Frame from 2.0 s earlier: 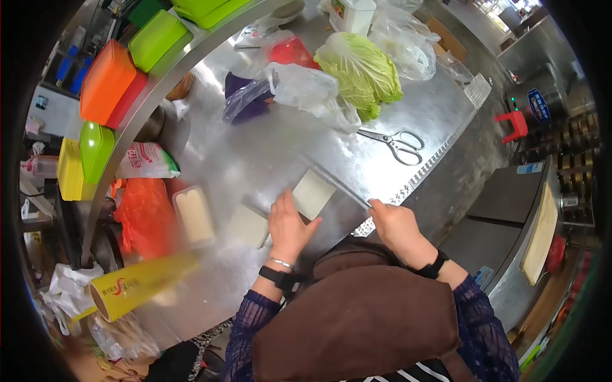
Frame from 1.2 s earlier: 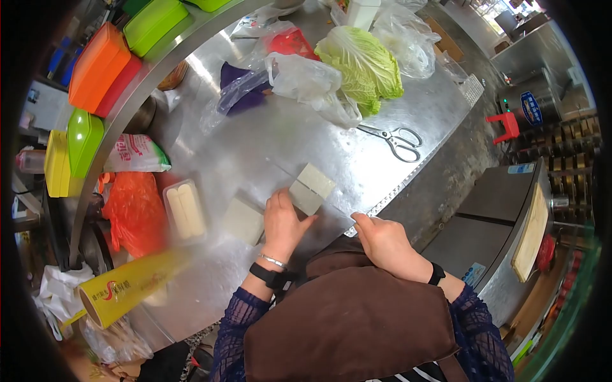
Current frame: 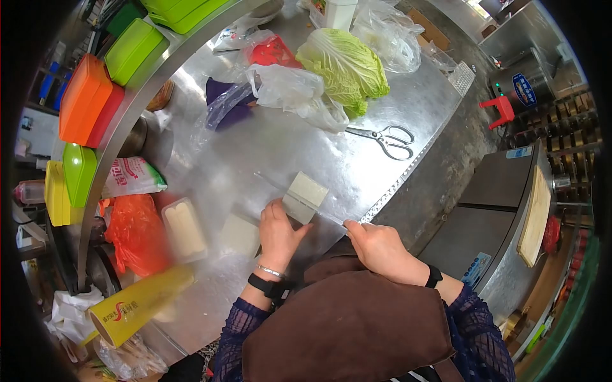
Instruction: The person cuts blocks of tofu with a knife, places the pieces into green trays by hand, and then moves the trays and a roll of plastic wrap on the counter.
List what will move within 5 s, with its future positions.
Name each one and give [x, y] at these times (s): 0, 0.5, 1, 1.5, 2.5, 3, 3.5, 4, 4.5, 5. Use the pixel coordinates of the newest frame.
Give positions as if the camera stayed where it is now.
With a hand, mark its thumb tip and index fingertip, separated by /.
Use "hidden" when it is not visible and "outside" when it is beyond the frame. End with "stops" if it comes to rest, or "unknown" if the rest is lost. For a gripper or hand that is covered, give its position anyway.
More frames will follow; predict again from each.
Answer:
steel cleaver: [302, 201] [305, 200] [312, 201] [307, 192] [307, 189] [307, 191] [308, 190] [312, 193] [314, 195] [332, 208]
left hand: [307, 226]/[279, 199] [307, 227]/[279, 197] [307, 227]/[279, 197] [308, 226]/[278, 197] [308, 226]/[279, 197] [308, 226]/[279, 197] [309, 227]/[279, 197] [311, 218]/[313, 201] [310, 213]/[308, 201] [351, 188]/[318, 195]
right hand: [356, 238]/[351, 226] [352, 234]/[353, 227] [360, 235]/[357, 226] [358, 227]/[358, 220] [361, 224]/[364, 220] [363, 227]/[361, 221] stops

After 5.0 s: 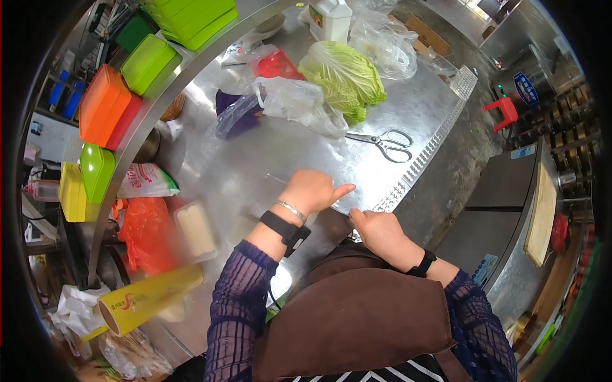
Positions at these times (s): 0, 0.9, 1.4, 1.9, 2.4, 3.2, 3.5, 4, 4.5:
steel cleaver: [333, 207] [301, 210] [307, 214] [314, 215] [341, 166] [343, 156] [339, 154] [270, 253] [268, 251]
pale tofu block: [241, 229] [241, 229] [241, 229] [241, 229] [241, 229] [265, 239] [272, 245] [271, 250] [271, 250]
left hand: [350, 188]/[320, 196] [301, 227]/[301, 216] [302, 226]/[301, 217] [302, 228]/[302, 217] [251, 248]/[240, 234] [275, 252]/[251, 214] [281, 254]/[253, 227] [269, 259]/[267, 251] [268, 260]/[266, 251]
right hand: [361, 225]/[358, 220] [350, 242]/[349, 232] [351, 242]/[348, 234] [350, 243]/[348, 233] [380, 194]/[379, 185] [379, 181]/[383, 176] [380, 185]/[380, 176] [318, 276]/[308, 265] [317, 284]/[307, 272]

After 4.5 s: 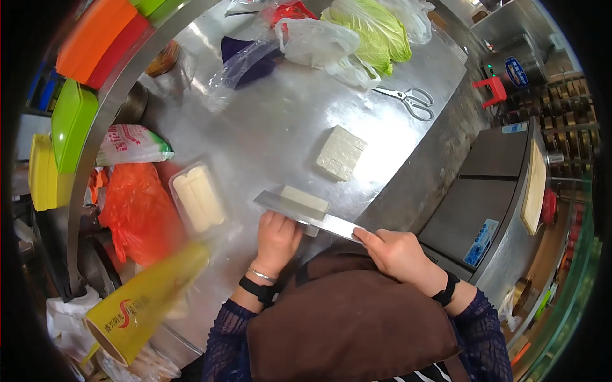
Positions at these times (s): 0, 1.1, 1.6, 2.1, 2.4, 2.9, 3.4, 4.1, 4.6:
steel cleaver: [304, 214] [325, 220] [325, 219] [301, 228] [301, 228] [300, 222] [300, 223] [328, 232] [347, 204]
left hand: [298, 226]/[298, 215] [324, 211]/[312, 205] [337, 184]/[318, 183] [292, 242]/[292, 237] [294, 241]/[295, 235] [294, 240]/[298, 231] [293, 242]/[298, 230] [325, 232]/[309, 217] [281, 231]/[286, 186]
right hand: [367, 247]/[357, 233] [364, 232]/[359, 224] [373, 241]/[366, 230] [368, 255]/[362, 245] [368, 255]/[361, 244] [363, 246]/[358, 238] [366, 249]/[356, 237] [364, 248]/[355, 237] [400, 249]/[399, 236]

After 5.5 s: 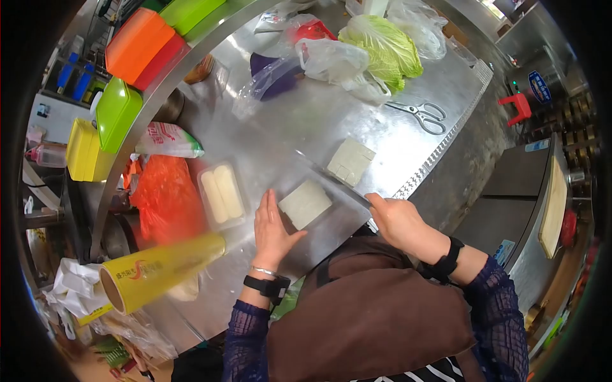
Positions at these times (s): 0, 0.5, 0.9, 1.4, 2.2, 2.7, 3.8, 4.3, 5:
steel cleaver: [332, 179] [323, 184] [320, 185] [319, 199] [303, 207] [305, 206] [332, 224] [318, 203] [312, 197]
left hand: [303, 231]/[270, 189] [307, 230]/[271, 197] [310, 228]/[275, 195] [315, 224]/[287, 197] [301, 222]/[302, 211] [300, 219]/[301, 211] [342, 181]/[330, 180] [310, 215]/[313, 206] [312, 215]/[314, 204]
right hand: [376, 214]/[370, 200] [355, 227]/[352, 211] [353, 229]/[350, 213] [361, 238]/[354, 221] [355, 250]/[347, 233] [355, 248]/[349, 234] [356, 246]/[352, 236] [367, 238]/[360, 226] [363, 241]/[359, 228]

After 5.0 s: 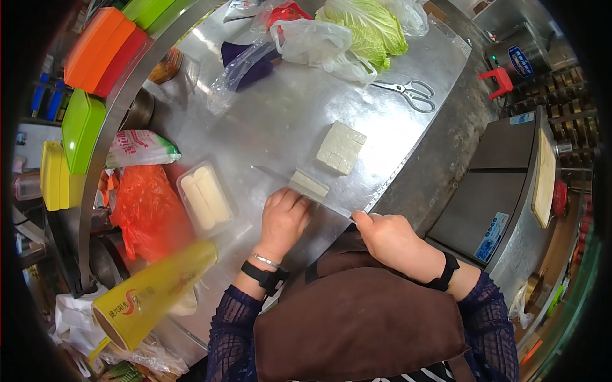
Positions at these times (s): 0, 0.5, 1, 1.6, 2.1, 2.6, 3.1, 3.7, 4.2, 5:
steel cleaver: [304, 191] [330, 205] [332, 208] [296, 215] [293, 213] [295, 211] [308, 205] [319, 98] [281, 97] [281, 97]
left hand: [306, 210]/[307, 198] [325, 196]/[318, 187] [352, 168]/[330, 173] [291, 229]/[292, 222] [291, 228]/[292, 218] [292, 227]/[293, 220] [280, 232]/[281, 226] [296, 240]/[293, 231] [325, 267]/[312, 262] [299, 267]/[292, 262]
right hand: [364, 233]/[359, 220] [359, 227]/[355, 218] [364, 228]/[360, 219] [356, 249]/[350, 239] [356, 251]/[352, 243] [350, 244]/[347, 236] [382, 239]/[374, 227] [380, 116]/[364, 105] [294, 21]/outside unknown

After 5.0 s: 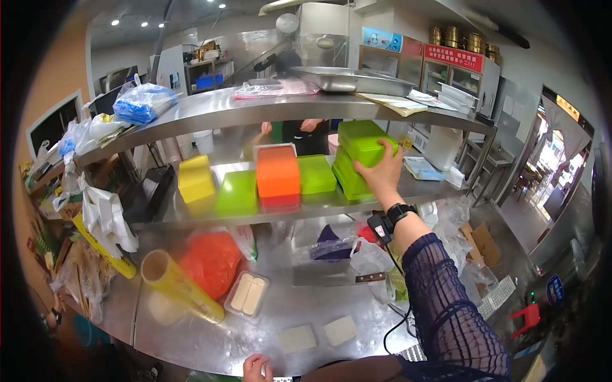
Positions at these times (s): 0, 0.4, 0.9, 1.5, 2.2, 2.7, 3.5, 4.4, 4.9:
green plastic tray: [365, 149] [355, 256] [307, 307] [306, 303] [253, 351] stops
green plastic tray: [365, 138] [362, 243] [324, 285] [325, 286] [307, 290] stops
small cut tofu pieces: hidden hidden hidden hidden [305, 335] [283, 329] [250, 341] [247, 335] [247, 334]
left hand: [266, 364]/[265, 358] [262, 354]/[262, 347] [273, 349]/[273, 342] [287, 310]/[281, 305] [238, 360]/[233, 354] [251, 354]/[239, 342] [251, 348]/[244, 338] [238, 342]/[235, 334] [240, 341]/[238, 332]
right hand: [358, 162]/[381, 141] [390, 265]/[379, 247] [336, 283]/[341, 291] [320, 303]/[324, 293] [314, 348]/[293, 320] [285, 345]/[275, 315] [257, 340]/[250, 333] [259, 333]/[258, 332] [260, 334]/[259, 332]

